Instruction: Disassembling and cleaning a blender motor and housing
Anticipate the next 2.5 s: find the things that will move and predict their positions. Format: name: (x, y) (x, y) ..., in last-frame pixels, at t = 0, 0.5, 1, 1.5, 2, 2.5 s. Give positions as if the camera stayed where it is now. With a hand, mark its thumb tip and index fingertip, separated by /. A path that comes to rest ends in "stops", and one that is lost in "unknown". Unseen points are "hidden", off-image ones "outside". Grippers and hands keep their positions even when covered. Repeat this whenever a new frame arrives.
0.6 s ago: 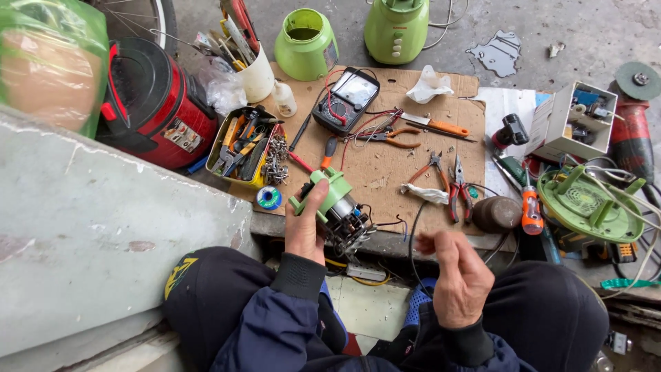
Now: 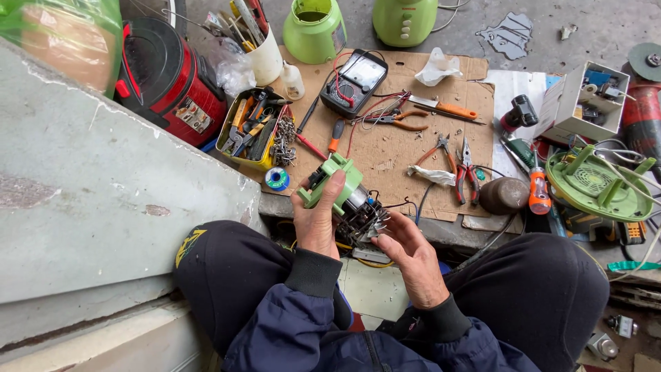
blender motor with green mount: (346, 202) (346, 209) (344, 212) stops
right hand: (382, 241)/(386, 213) (371, 245)/(385, 210) (374, 242)/(383, 217) (372, 248)/(385, 216) (363, 258)/(386, 215) (365, 255)/(386, 212)

